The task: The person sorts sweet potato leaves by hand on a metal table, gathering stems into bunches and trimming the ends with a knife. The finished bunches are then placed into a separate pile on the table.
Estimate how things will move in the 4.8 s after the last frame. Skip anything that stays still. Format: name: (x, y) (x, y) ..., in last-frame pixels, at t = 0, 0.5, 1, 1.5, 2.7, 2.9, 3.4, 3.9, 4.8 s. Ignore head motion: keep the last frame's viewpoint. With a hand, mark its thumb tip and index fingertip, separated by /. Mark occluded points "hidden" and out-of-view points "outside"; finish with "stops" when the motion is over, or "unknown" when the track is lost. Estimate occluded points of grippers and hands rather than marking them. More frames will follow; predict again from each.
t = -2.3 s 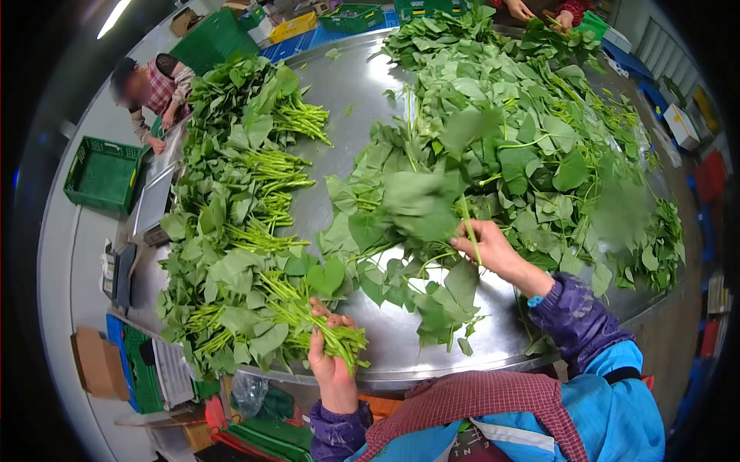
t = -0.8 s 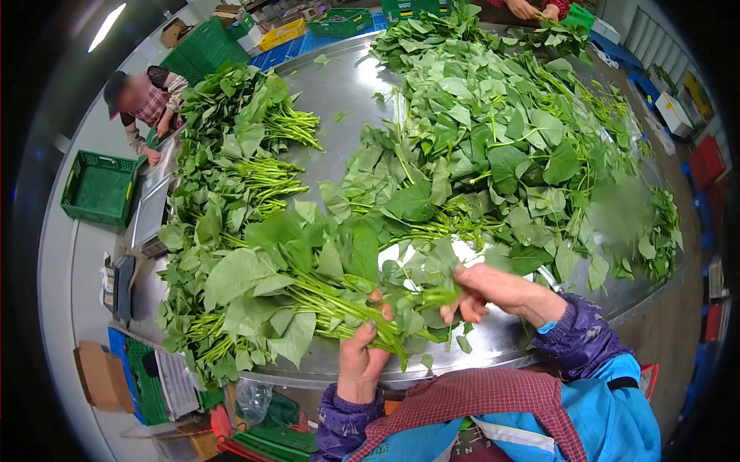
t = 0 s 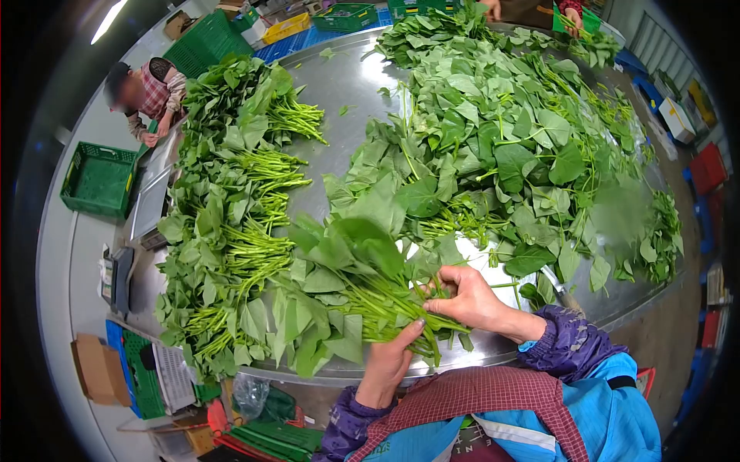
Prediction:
bunch of sweet potato leaves: (353, 295) (319, 287) (340, 296) (298, 300) (317, 294) (323, 294) (287, 304) (321, 292) (308, 289)
left hand: (418, 324)/(408, 296) (350, 324)/(356, 302) (361, 319)/(367, 304) (327, 339)/(330, 299) (375, 312)/(372, 280) (379, 314)/(378, 285) (330, 309)/(326, 286) (374, 310)/(367, 286) (341, 315)/(345, 291)
right hand: (426, 303)/(429, 289) (497, 244)/(484, 252) (448, 236)/(450, 234) (465, 248)/(468, 246) (436, 309)/(436, 300) (429, 313)/(421, 288) (485, 295)/(477, 284) (440, 297)/(437, 297) (439, 239)/(443, 235)

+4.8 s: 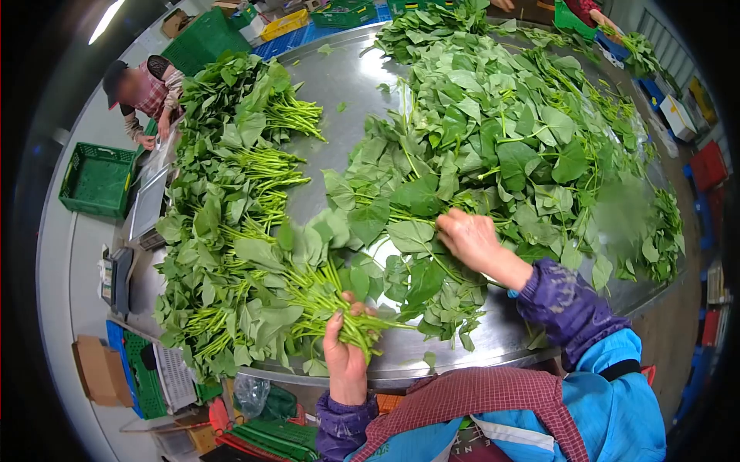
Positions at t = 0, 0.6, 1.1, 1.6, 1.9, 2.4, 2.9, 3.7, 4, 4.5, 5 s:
bunch of sweet potato leaves: (306, 291) (284, 303) (286, 304) (289, 309) (315, 297) (314, 304) (302, 306) (307, 306) (306, 300) (310, 305) (345, 295)
handful of leafy stems: (399, 210) (393, 188) (398, 180) (351, 224) hidden hidden hidden hidden hidden hidden hidden
handful of leafy stems: hidden hidden hidden hidden hidden hidden (398, 224) (396, 225) (416, 174) (379, 225) hidden
left hand: (341, 317)/(345, 293) (335, 327)/(322, 298) (353, 337)/(334, 297) (365, 337)/(353, 303) (395, 336)/(382, 303) (366, 338)/(360, 305) (351, 328)/(356, 300) (336, 332)/(342, 302) (339, 336)/(345, 303) (380, 344)/(366, 297) (394, 336)/(390, 303)
right hand: (440, 238)/(444, 235) (452, 220)/(452, 228) (466, 224)/(467, 228) (450, 283)/(445, 285) (432, 307)/(434, 307) (525, 216)/(515, 212) (458, 312)/(453, 303) (443, 245)/(449, 237) (468, 239)/(470, 241) (444, 286)/(450, 277) (439, 322)/(437, 315)

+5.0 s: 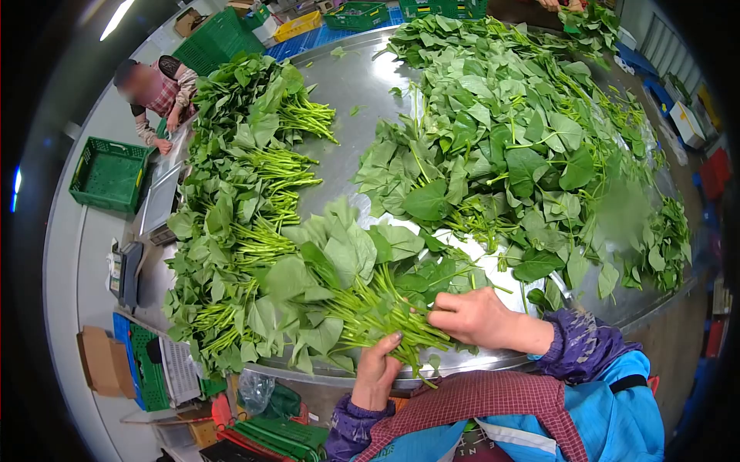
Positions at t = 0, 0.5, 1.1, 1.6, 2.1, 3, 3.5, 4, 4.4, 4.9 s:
bunch of sweet potato leaves: (353, 295) (338, 306) (310, 322) (342, 306) (326, 302) (178, 301) (236, 283) (237, 277) stops
left hand: (400, 337)/(397, 304) (398, 355)/(397, 316) (367, 382)/(357, 334) (392, 375)/(391, 361) (389, 325)/(372, 298) (220, 291)/(206, 274) (274, 283)/(276, 275) (304, 300)/(288, 281) (282, 294)/(267, 277) (371, 308)/(369, 296)
right hand: (444, 324)/(443, 317) (427, 329)/(428, 324) (488, 245)/(471, 239) (395, 312)/(409, 315) (508, 248)/(498, 259) (464, 297)/(468, 301) (468, 291)/(471, 294) (461, 291)/(464, 293) (456, 228)/(464, 213) (460, 251)/(462, 251)

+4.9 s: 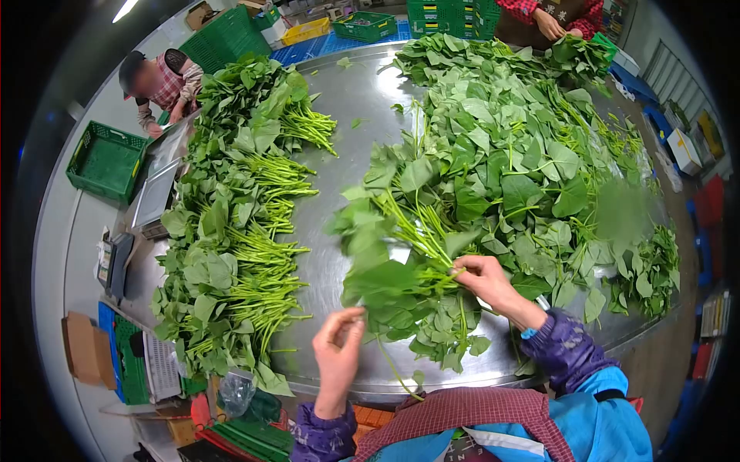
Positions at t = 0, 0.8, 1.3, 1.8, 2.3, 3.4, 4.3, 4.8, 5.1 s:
bunch of sweet potato leaves: (399, 254) (368, 278) (369, 280) (358, 293) (303, 329) (379, 299) (282, 324) (332, 315) (347, 311)
left hand: (360, 323)/(359, 311) (414, 313)/(415, 310) (415, 325)/(416, 314) (415, 330)/(415, 317) (332, 326)/(337, 324) (406, 311)/(406, 315) (299, 320)/(303, 312) (349, 319)/(364, 318) (336, 319)/(366, 308)
right hand: (450, 272)/(453, 272) (441, 323)/(442, 318) (439, 327)/(440, 332) (424, 351)/(437, 345) (445, 312)/(452, 297) (446, 328)/(439, 334) (502, 277)/(494, 281) (433, 256)/(438, 252) (463, 276)/(455, 280)

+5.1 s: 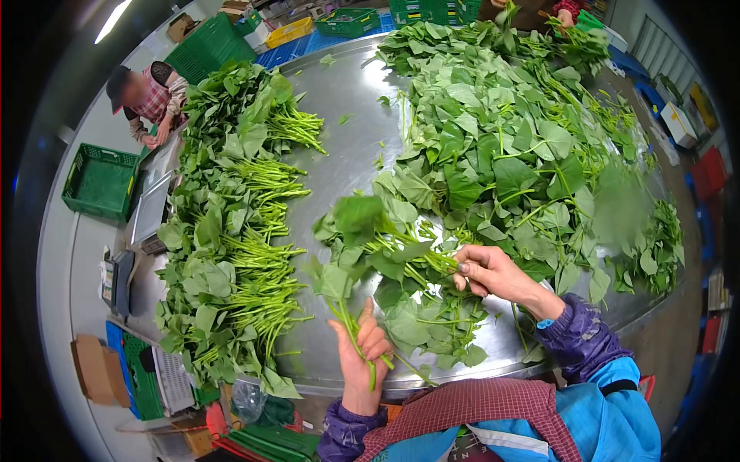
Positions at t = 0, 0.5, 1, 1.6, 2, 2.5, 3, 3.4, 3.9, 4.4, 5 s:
bunch of sweet potato leaves: (345, 310) (350, 291) (353, 290) (278, 319) (299, 306) (346, 294) (353, 280) (359, 279) (307, 286) (335, 289) (290, 305)
left hand: (334, 319)/(363, 306) (399, 309)/(397, 298) (422, 318)/(416, 311) (309, 309)/(319, 305) (322, 310)/(332, 308) (393, 294)/(391, 286) (404, 303)/(405, 293) (410, 305)/(408, 301) (350, 296)/(351, 291) (388, 320)/(384, 307) (309, 310)/(317, 307)
right hand: (460, 266)/(452, 270) (442, 318)/(432, 332) (430, 328)/(431, 306) (483, 328)/(473, 311) (432, 258)/(442, 247) (447, 291)/(436, 290) (431, 316)/(423, 330) (432, 311)/(434, 302) (482, 337)/(484, 328) (419, 326)/(425, 330) (400, 291)/(411, 282)

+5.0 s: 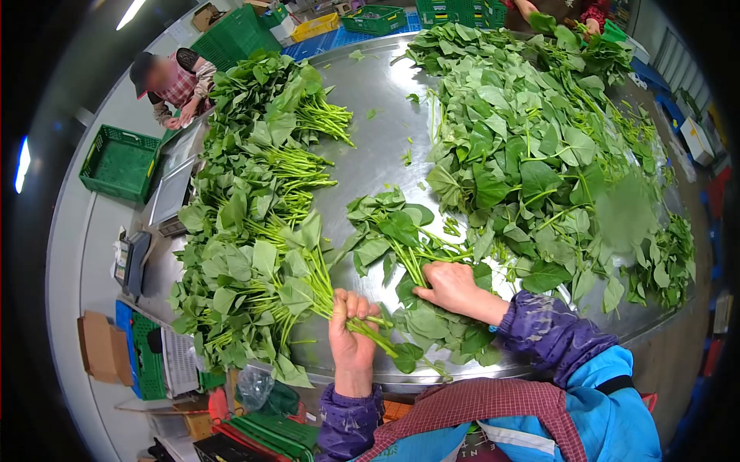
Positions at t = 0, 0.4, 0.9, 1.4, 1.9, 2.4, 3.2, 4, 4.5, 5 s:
bunch of sweet potato leaves: (314, 291) (342, 278) (329, 272) (378, 267) (305, 280) (321, 292) (353, 277) (380, 279) (260, 295) (319, 281)
small heap of loose leaves: (451, 323) (451, 323) (451, 323) (451, 323) (451, 323) (451, 323) (451, 323) (451, 323) (437, 307) (477, 336)
left hand: (333, 297)/(342, 295) (391, 291)/(383, 284) (368, 287)/(361, 277) (426, 304)/(417, 292) (344, 287)/(343, 283) (345, 294)/(354, 298) (404, 296)/(401, 289) (400, 301)/(405, 299) (275, 303)/(281, 303) (345, 297)/(354, 298)
right hand: (422, 285)/(433, 277) (434, 304)/(447, 296) (448, 318)/(456, 311) (416, 307)/(426, 279) (467, 306)/(468, 290) (453, 247)/(451, 252) (474, 263)/(466, 270) (437, 330)/(438, 312) (446, 320)/(439, 310) (463, 342)/(444, 324)

